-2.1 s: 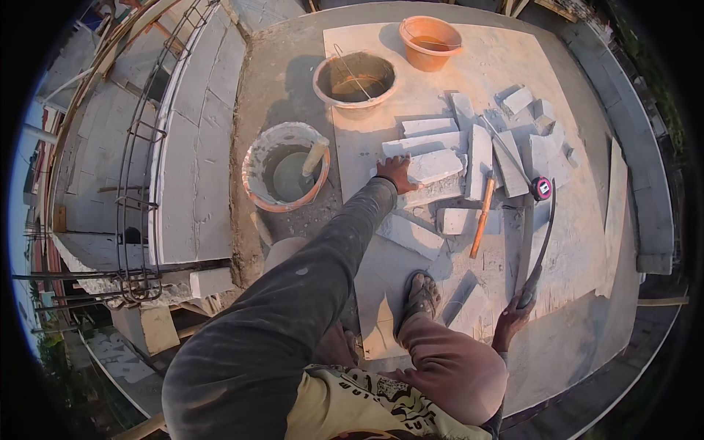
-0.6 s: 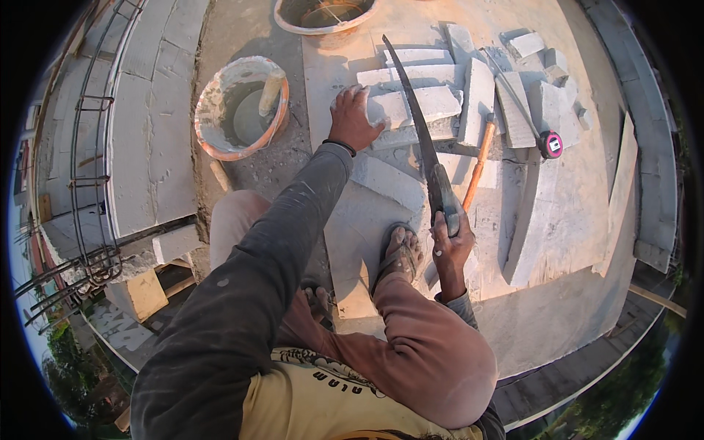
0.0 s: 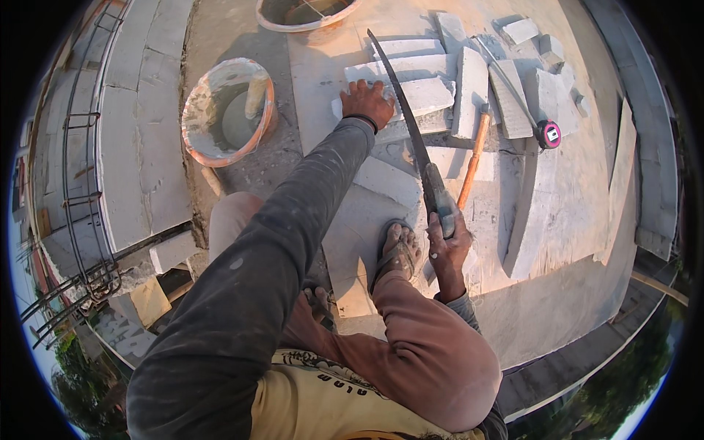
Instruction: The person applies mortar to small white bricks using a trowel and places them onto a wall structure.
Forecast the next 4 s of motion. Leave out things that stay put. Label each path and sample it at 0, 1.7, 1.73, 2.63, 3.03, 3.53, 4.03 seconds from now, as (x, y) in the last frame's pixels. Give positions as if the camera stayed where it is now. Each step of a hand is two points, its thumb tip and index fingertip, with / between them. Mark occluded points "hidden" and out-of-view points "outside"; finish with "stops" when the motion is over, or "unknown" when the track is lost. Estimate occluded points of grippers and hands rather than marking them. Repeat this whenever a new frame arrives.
hand saw: (417, 137) (411, 122) (412, 130) (421, 131) (420, 130) (401, 100) (404, 94)
white brick offcut: (432, 95) (429, 89) (429, 92) (430, 86) (428, 85) (424, 82) (427, 78)
left hand: (390, 99)/(378, 85) (381, 122)/(382, 84) (383, 122)/(384, 84) (383, 109)/(387, 79) stops
right hand: (433, 215)/(447, 198) (432, 205)/(443, 186) (437, 214)/(447, 197) (443, 208)/(453, 192) (444, 206)/(453, 193) (432, 170)/(439, 162) (433, 175)/(442, 164)

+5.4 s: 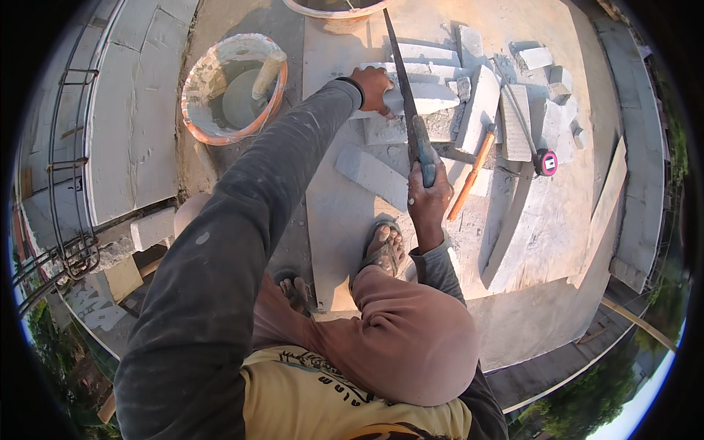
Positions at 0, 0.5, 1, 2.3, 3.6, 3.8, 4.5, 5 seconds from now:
hand saw: (409, 104) (417, 133) (414, 90) (414, 132) (411, 116) (410, 108) (419, 107) (433, 116)
small white brick: (393, 99) (385, 94) (397, 88) (375, 113) (371, 97) (371, 99) (356, 101) (395, 105)
white brick offcut: (437, 98) (434, 94) (444, 86) (417, 18) stops
left hand: (380, 117)/(385, 85) (372, 104)/(387, 87) (380, 98)/(396, 80) (360, 123)/(370, 90) (364, 113)/(375, 87) (363, 114)/(373, 89) (368, 103)/(367, 85) (386, 123)/(390, 89)
right hand: (416, 167)/(430, 150) (432, 208)/(445, 194) (432, 162)/(441, 145) (412, 209)/(429, 194) (394, 194)/(417, 169) (395, 185)/(421, 159) (429, 172)/(430, 165) (429, 186)/(440, 173)

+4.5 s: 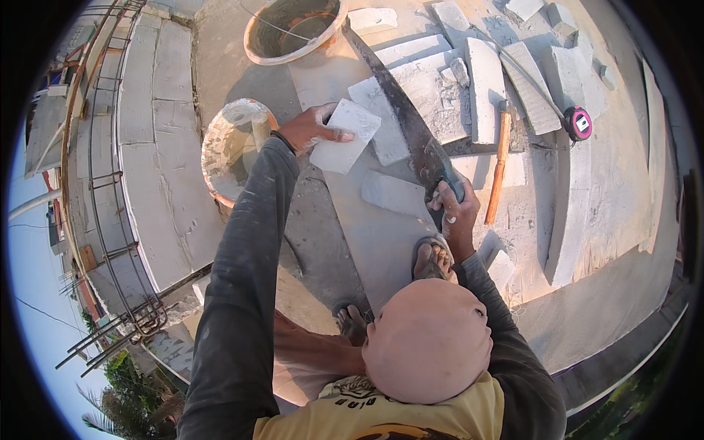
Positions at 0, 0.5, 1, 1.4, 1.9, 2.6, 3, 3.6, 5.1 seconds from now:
hand saw: (409, 119) (424, 124) (410, 117) (399, 103) (401, 118) stops
small white brick: (345, 136) (392, 123) (378, 114) (376, 114) (380, 116) (279, 205) (267, 249) (196, 276) (188, 293)
left hand: (354, 136)/(354, 115) (389, 144)/(381, 108) (376, 131)/(372, 100) (372, 130)/(373, 99) (376, 130)/(375, 97) (278, 214)/(281, 170) (254, 268)/(248, 251) (199, 315)/(196, 305) (199, 316)/(191, 318)
right hand: (444, 183)/(446, 173) (446, 199)/(457, 180) (431, 196)/(449, 170) (420, 178)/(435, 149) (425, 181)/(440, 155) (295, 184)/(296, 155) (281, 239)/(283, 219) (208, 296)/(183, 257) (203, 307)/(183, 275)

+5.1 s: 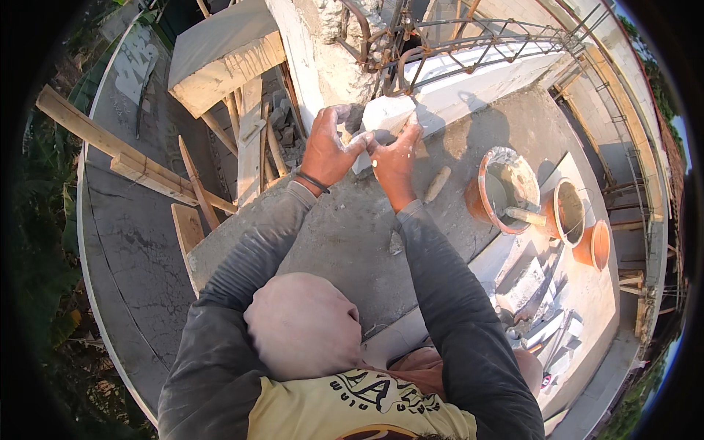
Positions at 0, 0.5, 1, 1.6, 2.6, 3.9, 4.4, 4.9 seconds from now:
small white brick: (388, 117) (387, 112) (384, 115) (389, 112) (389, 108) (372, 112) (380, 112) (387, 110)
left hand: (368, 136)/(350, 114) (374, 123)/(362, 100) (370, 111)/(359, 96) (363, 108)/(356, 96) (358, 117)/(359, 105) (334, 124)/(333, 113) (350, 135)/(353, 121) (329, 127)/(329, 114)
right hand: (361, 134)/(412, 113) (366, 127)/(415, 110) (359, 131)/(412, 111) (360, 133)/(410, 109) (366, 132)/(407, 111) (391, 148)/(410, 130) (356, 137)/(407, 110) (365, 133)/(406, 110)

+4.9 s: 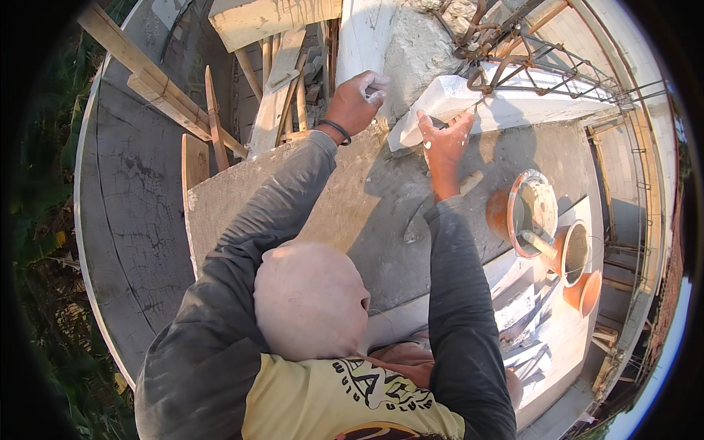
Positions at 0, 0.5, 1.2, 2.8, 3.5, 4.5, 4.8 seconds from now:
small white brick: (448, 98) (449, 101) (441, 117) (460, 218) (538, 183) (477, 181) (485, 189)
left hand: (384, 95)/(387, 83) (382, 97)/(384, 87) (426, 141)/(417, 94) (457, 251)/(456, 193) (505, 180)/(495, 167) (484, 178)/(478, 170) (487, 187)/(483, 178)
right hand: (419, 114)/(464, 105) (428, 121)/(467, 110) (411, 138)/(460, 124) (528, 222)/(535, 208) (543, 214)/(547, 192) (524, 230)/(524, 226) (533, 237)/(533, 231)

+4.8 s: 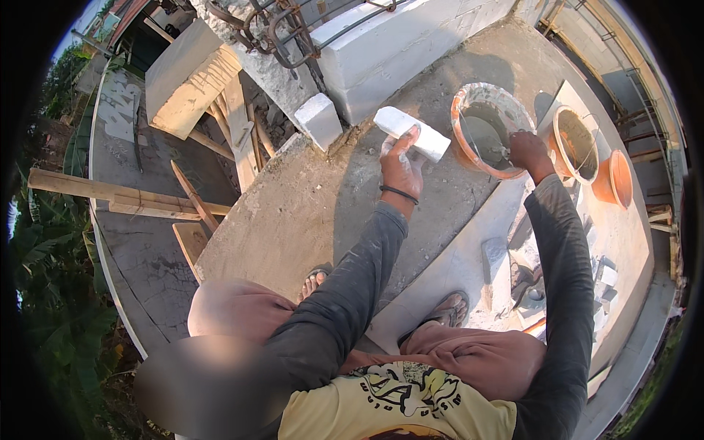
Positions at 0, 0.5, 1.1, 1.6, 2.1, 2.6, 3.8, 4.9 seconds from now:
small white brick: (412, 133) (405, 133) (413, 133) (455, 114) (490, 108) (475, 94) (476, 105) (480, 107)
trowel with wooden handle: (505, 153) (513, 137) (500, 149) (525, 139) (542, 127) (538, 142) (538, 133) (530, 145)
left hand: (410, 131)/(407, 124) (400, 137)/(400, 121) (406, 137)/(408, 120) (453, 119)/(450, 100) (496, 123)/(478, 98) (487, 109)/(463, 85) (473, 114)/(464, 93) (469, 105)/(470, 90)
right hand: (516, 150)/(514, 143) (524, 150)/(524, 144) (498, 155)/(499, 153) (534, 165)/(531, 167) (547, 170)/(553, 151) (539, 205)/(545, 178) (551, 172)/(549, 162) (537, 160)/(536, 150)

